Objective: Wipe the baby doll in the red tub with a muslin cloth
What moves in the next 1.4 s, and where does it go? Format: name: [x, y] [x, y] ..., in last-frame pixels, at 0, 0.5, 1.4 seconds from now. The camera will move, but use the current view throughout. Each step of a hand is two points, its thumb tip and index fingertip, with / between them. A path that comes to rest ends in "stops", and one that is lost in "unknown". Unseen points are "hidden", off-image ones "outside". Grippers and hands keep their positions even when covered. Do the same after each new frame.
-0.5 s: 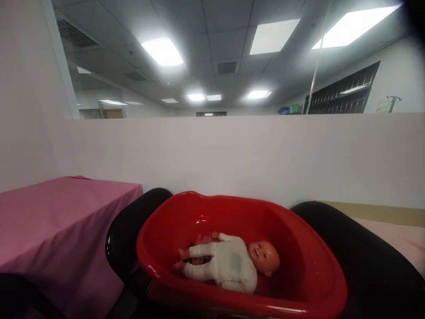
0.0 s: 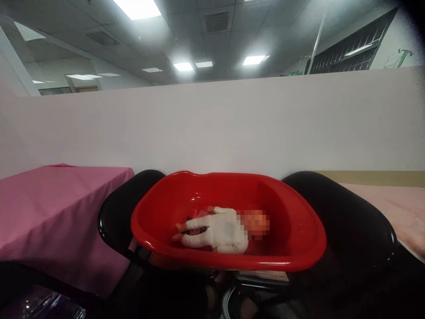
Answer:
right hand: [183, 232]/[181, 223] [248, 251]/[242, 244] [234, 281]/[227, 256]

